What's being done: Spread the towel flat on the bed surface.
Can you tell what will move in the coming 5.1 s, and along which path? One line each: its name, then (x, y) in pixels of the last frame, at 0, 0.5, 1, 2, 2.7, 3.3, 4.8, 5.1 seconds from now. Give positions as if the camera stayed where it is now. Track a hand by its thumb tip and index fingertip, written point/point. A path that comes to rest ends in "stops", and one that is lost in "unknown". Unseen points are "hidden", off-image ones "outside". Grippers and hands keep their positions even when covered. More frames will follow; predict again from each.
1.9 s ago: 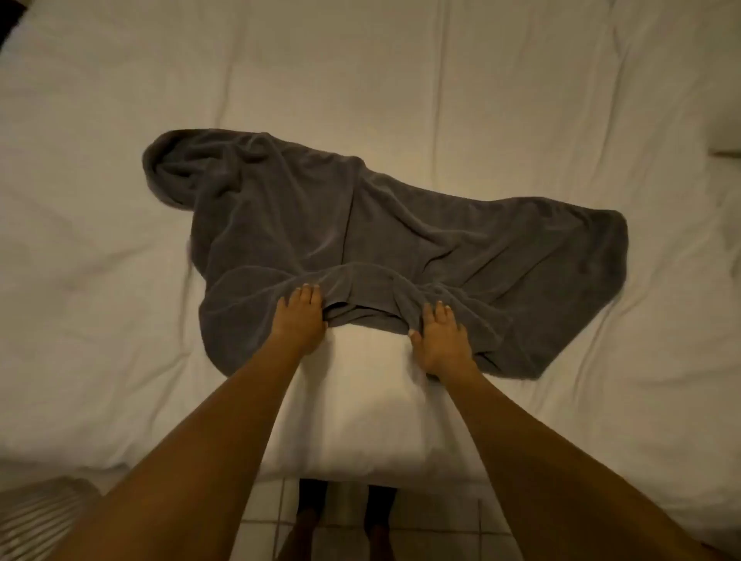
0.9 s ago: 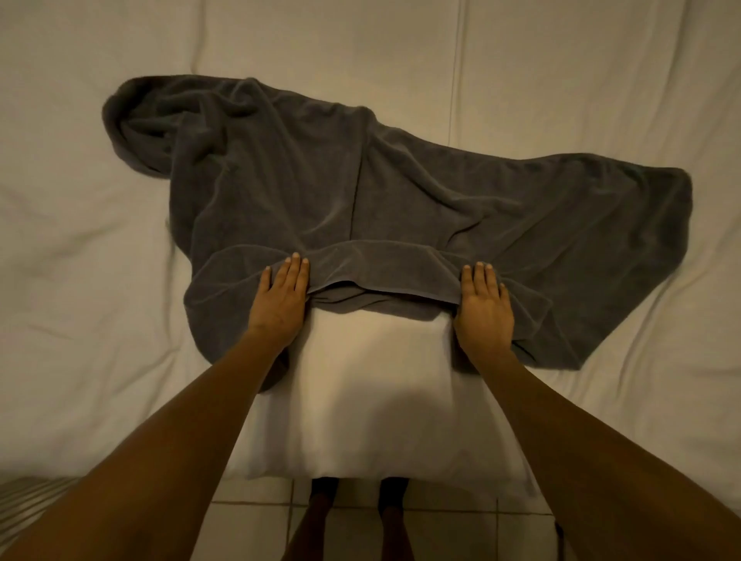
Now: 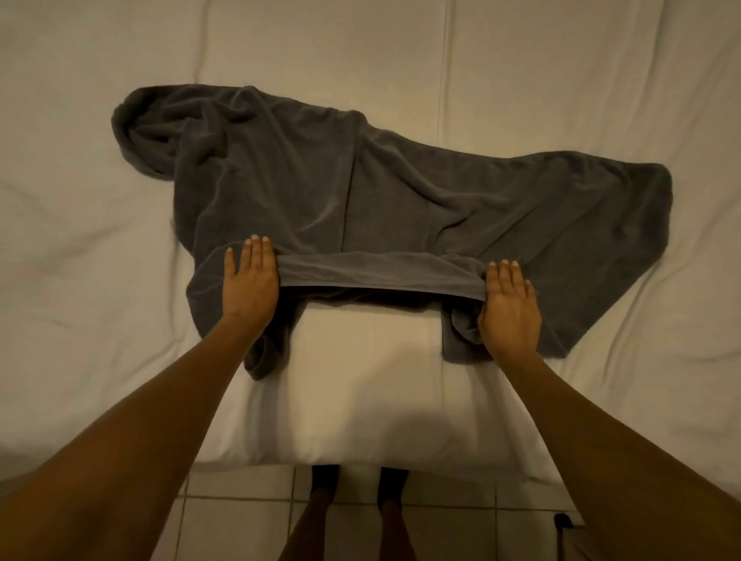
dark gray towel: (382, 222) (406, 218) (415, 236) outside outside (405, 204) (378, 265) (378, 265)
left hand: (275, 273)/(261, 237) (212, 258)/(188, 188) (183, 289)/(165, 228) unknown
right hand: (485, 298)/(497, 262) (589, 318)/(596, 269) (677, 365)/(689, 315) unknown

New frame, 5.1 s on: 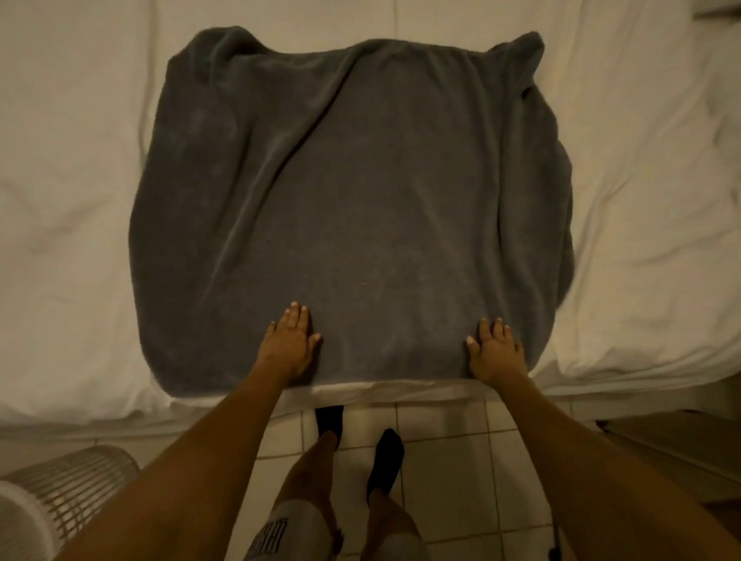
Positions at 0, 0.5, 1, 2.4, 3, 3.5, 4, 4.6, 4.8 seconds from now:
dark gray towel: (353, 220) (353, 220) (353, 220) (369, 246) (375, 239) (406, 229) (452, 225) (386, 232) (386, 232)
left hand: (318, 331)/(301, 304) (434, 239)/(423, 212) (544, 185)/(541, 153) (545, 231)/(545, 226) (541, 127)/(535, 124) (586, 70)/(578, 64) (675, 61)/(662, 56) (595, 199)/(598, 168) (581, 205)/(585, 177)
right hand: (469, 337)/(484, 318) (539, 263)/(559, 249) (557, 267)/(567, 255) (572, 296)/(566, 307) (624, 321)/(617, 332) (654, 332)/(649, 343) (693, 333)/(682, 343) (628, 311)/(622, 322) (621, 310)/(645, 305)

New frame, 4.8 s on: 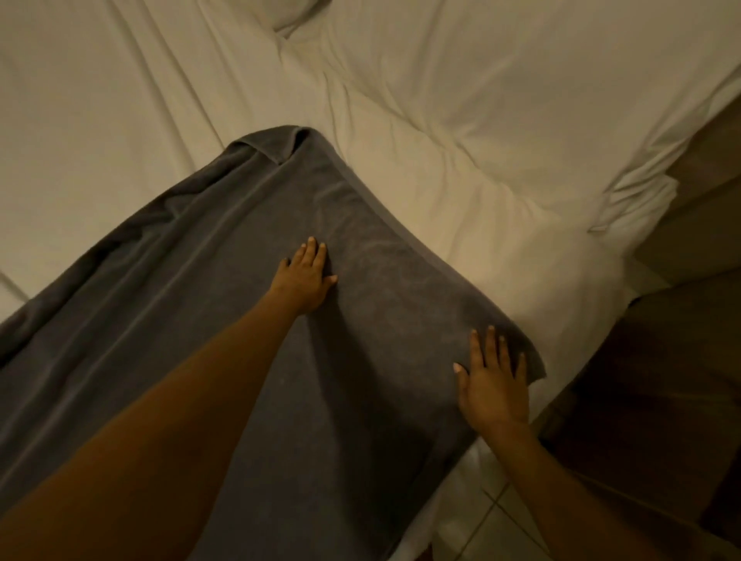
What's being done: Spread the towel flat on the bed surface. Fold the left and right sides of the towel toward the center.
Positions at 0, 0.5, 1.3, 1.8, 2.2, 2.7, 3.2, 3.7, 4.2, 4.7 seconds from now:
dark gray towel: (237, 434) (237, 434) (237, 434) (237, 434) (237, 434) (205, 442) (241, 405) (280, 354) (270, 371) (266, 371)
left hand: (335, 275)/(319, 242) (234, 428)/(217, 388) outside outside outside outside outside outside outside outside
right hand: (458, 358)/(479, 327) (372, 467)/(391, 427) outside outside outside outside outside outside outside outside

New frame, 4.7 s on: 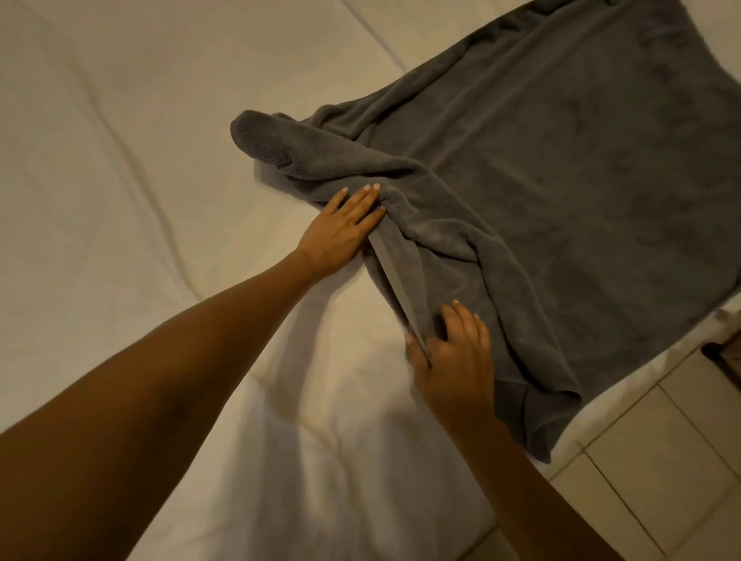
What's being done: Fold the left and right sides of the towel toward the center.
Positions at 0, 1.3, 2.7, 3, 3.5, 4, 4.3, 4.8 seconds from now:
dark gray towel: (521, 202) (462, 203) (474, 217) (465, 217) (429, 240) (422, 261) stops
left hand: (366, 237)/(381, 204) (28, 314)/(37, 258) (120, 266)/(112, 213) (50, 265)/(50, 205) outside outside outside outside
right hand: (412, 335)/(423, 344) (356, 528)/(381, 519) (353, 490)/(375, 447) (307, 513)/(329, 459) outside outside outside outside/(201, 543)

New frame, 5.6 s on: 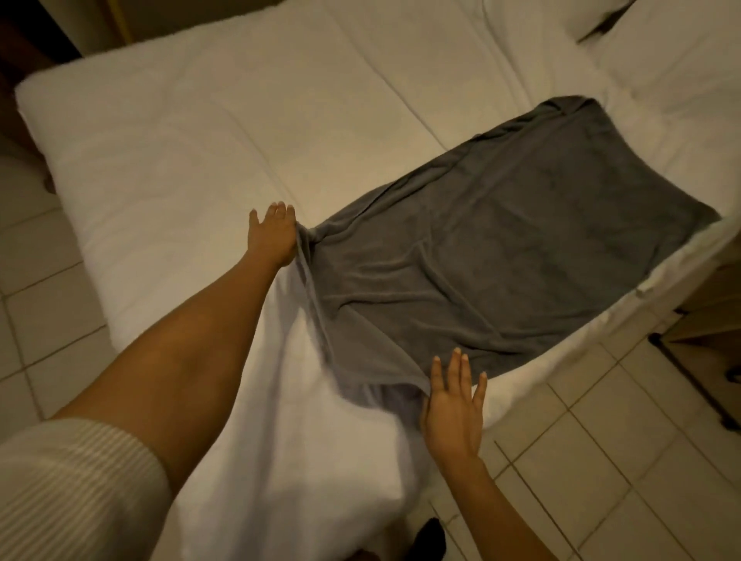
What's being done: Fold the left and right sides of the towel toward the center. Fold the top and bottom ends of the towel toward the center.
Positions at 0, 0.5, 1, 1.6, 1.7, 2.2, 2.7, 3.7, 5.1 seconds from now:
dark gray towel: (469, 260) (522, 243) (569, 220) (595, 208) (596, 210) (616, 195) (591, 199) (558, 206) (558, 206)
left hand: (290, 235)/(286, 203) (363, 165)/(353, 149) (479, 121)/(472, 83) (554, 82)/(542, 56) (560, 75)/(547, 52) (609, 49)/(597, 28) (608, 67)/(602, 48) (605, 120)/(591, 108) (640, 277)/(607, 267)
right hand: (427, 412)/(441, 375) (524, 332)/(534, 301) (634, 278)/(632, 255) (699, 216)/(694, 198) (707, 203)/(703, 187) outside/(737, 162) (712, 203)/(714, 192) (700, 196)/(684, 203) (717, 234)/(693, 223)

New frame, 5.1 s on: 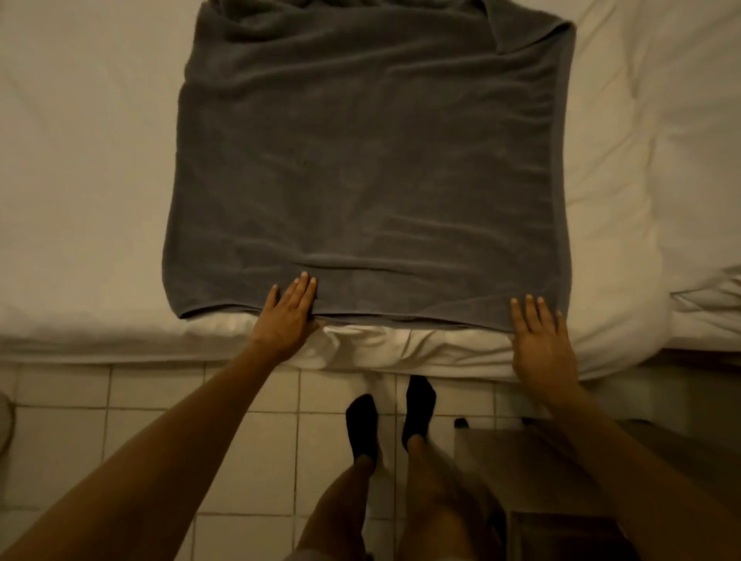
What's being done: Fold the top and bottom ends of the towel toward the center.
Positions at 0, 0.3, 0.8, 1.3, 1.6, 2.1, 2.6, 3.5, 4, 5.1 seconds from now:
dark gray towel: (370, 168) (372, 166) (372, 172) (367, 168) (370, 171) (373, 186) (362, 196) (371, 150) (373, 130) (369, 120)
left hand: (326, 317)/(311, 277) (324, 317)/(317, 276) (267, 298)/(268, 264) (252, 285)/(245, 250) (233, 293)/(233, 261) (200, 342)/(210, 304) (208, 297)/(211, 251) (210, 90)/(210, 58) (223, 29)/(231, 15) (297, 89)/(283, 56)
right hand: (523, 349)/(518, 313) (486, 318)/(492, 276) (508, 316)/(502, 279) (505, 313)/(505, 273) (519, 323)/(515, 284) (538, 372)/(533, 322) (533, 346)/(530, 294) (535, 124)/(542, 83) (533, 71)/(544, 44) (451, 92)/(471, 63)

